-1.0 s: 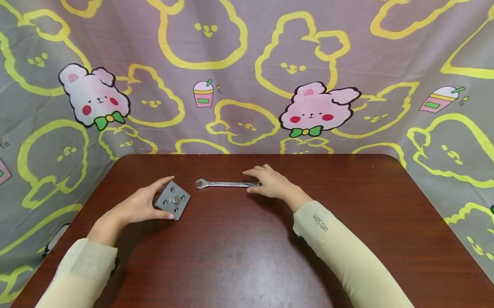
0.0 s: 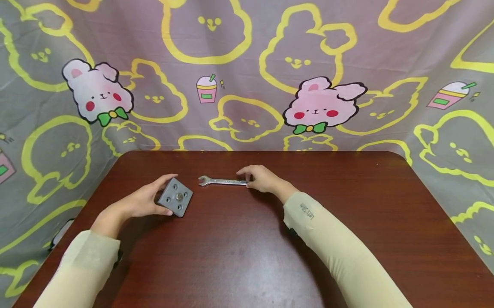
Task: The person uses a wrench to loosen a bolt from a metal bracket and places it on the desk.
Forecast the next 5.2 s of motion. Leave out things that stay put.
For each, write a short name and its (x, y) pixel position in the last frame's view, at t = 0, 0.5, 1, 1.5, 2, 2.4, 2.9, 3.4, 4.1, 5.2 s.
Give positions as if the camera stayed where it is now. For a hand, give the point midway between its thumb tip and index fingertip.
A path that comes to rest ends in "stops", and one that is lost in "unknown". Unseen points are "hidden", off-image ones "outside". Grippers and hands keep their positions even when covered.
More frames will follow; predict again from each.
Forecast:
gray square metal bracket: (176, 198) (177, 198) (184, 199) (202, 196) (214, 197) (226, 195) (243, 193) (248, 191) (253, 191) (256, 205)
silver combination wrench: (233, 182) (236, 182) (242, 183) (245, 178) (253, 178) (267, 178) (282, 192) (284, 197) (287, 198) (290, 194)
silver hex bolt: (179, 197) (181, 198) (188, 198) (206, 196) (218, 197) (230, 195) (248, 193) (254, 189) (259, 189) (264, 204)
left hand: (174, 194) (176, 196) (183, 198) (202, 196) (213, 198) (225, 195) (243, 194) (249, 191) (254, 191) (258, 206)
right hand: (241, 180) (245, 183) (252, 185) (256, 183) (265, 183) (276, 185) (288, 195) (292, 200) (292, 201) (295, 195)

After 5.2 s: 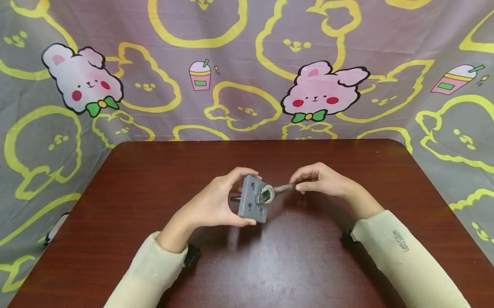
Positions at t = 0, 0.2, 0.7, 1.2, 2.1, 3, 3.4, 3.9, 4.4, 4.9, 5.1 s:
gray square metal bracket: (254, 199) (253, 186) (250, 174) (249, 176) (249, 174) (257, 211) (253, 193) (251, 174) stops
silver combination wrench: (289, 187) (294, 182) (288, 187) (285, 190) (280, 198) (282, 200) (297, 184) (289, 188) (285, 193) stops
silver hex bolt: (262, 198) (259, 185) (257, 172) (257, 173) (256, 172) (265, 211) (259, 194) (258, 172) (260, 169) stops
left hand: (256, 200) (254, 187) (252, 175) (251, 177) (249, 176) (259, 212) (253, 194) (252, 175) stops
right hand: (294, 187) (298, 184) (290, 192) (286, 194) (280, 201) (287, 200) (298, 187) (287, 189) (285, 197) stops

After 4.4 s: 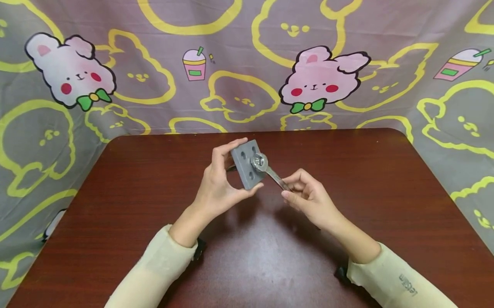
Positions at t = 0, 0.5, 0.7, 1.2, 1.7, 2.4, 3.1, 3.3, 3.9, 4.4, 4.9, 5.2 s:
gray square metal bracket: (249, 164) (246, 163) (248, 164) (245, 167) (247, 167) (251, 180) (248, 166) (244, 156) (242, 150) (241, 151) (244, 153) (244, 157)
silver combination wrench: (284, 186) (282, 184) (283, 184) (282, 187) (281, 191) (283, 183) (294, 168) (292, 167) (277, 174) (272, 177) stops
silver hex bolt: (257, 162) (254, 159) (256, 161) (254, 164) (255, 164) (258, 180) (253, 167) (248, 154) (249, 148) (249, 148) (250, 152) (252, 155)
left hand: (250, 165) (246, 164) (248, 165) (246, 169) (247, 171) (250, 183) (247, 169) (243, 156) (243, 153) (243, 155) (244, 157) (246, 158)
right hand: (283, 190) (282, 189) (283, 189) (282, 192) (279, 195) (283, 188) (294, 171) (291, 169) (275, 176) (271, 180) stops

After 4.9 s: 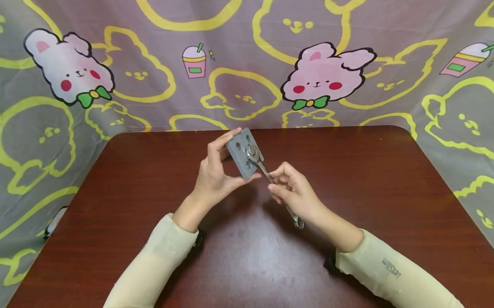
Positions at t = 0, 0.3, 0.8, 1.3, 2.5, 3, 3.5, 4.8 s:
gray square metal bracket: (245, 153) (246, 157) (252, 176) (253, 197) (251, 163) (256, 182) (258, 202) (247, 164)
silver combination wrench: (272, 182) (275, 180) (282, 180) (282, 189) (285, 175) (285, 180) (280, 184) (307, 166)
silver hex bolt: (252, 151) (253, 154) (260, 175) (262, 197) (258, 160) (264, 182) (265, 203) (250, 163)
left hand: (245, 157) (247, 158) (252, 179) (255, 196) (249, 164) (256, 183) (261, 201) (242, 165)
right hand: (269, 184) (273, 183) (281, 184) (286, 191) (284, 179) (284, 181) (280, 186) (311, 173)

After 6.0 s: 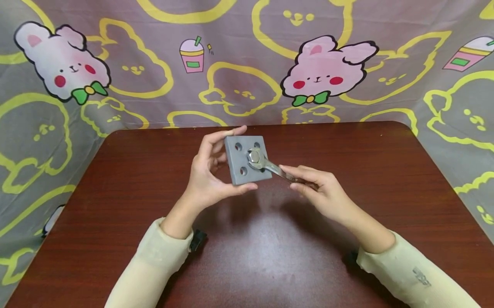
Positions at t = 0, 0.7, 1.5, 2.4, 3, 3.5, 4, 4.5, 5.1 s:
gray square metal bracket: (248, 159) (254, 191) (248, 189) (245, 156) (246, 159) (250, 169) (254, 189) (251, 185) (246, 153)
silver combination wrench: (286, 175) (288, 178) (292, 171) (285, 175) (282, 177) (283, 169) (282, 170) (286, 165) (291, 164)
silver hex bolt: (254, 156) (262, 191) (256, 189) (251, 153) (253, 157) (257, 167) (262, 188) (259, 187) (252, 151)
left hand: (243, 161) (255, 192) (250, 189) (242, 156) (244, 160) (249, 171) (255, 189) (252, 185) (244, 154)
right hand: (286, 179) (289, 178) (299, 171) (286, 177) (283, 178) (283, 169) (283, 169) (290, 163) (293, 167)

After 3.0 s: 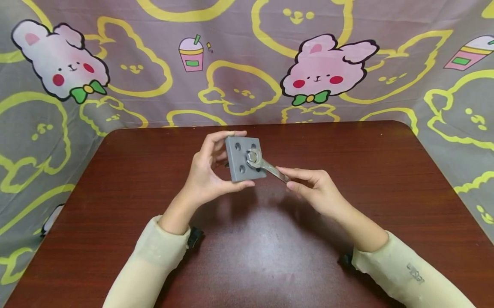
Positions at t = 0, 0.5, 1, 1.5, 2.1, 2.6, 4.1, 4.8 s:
gray square metal bracket: (245, 158) (250, 168) (253, 188) (251, 185) (245, 153) (242, 150) (257, 183) (249, 169)
silver combination wrench: (282, 176) (283, 169) (281, 170) (285, 165) (291, 164) (280, 174) (283, 168) (292, 158)
silver hex bolt: (252, 157) (257, 167) (261, 188) (258, 187) (252, 150) (250, 148) (265, 181) (257, 170)
left hand: (243, 160) (248, 170) (255, 189) (252, 185) (243, 154) (241, 151) (259, 184) (250, 171)
right hand: (282, 178) (283, 169) (282, 168) (290, 162) (292, 166) (281, 175) (285, 166) (294, 158)

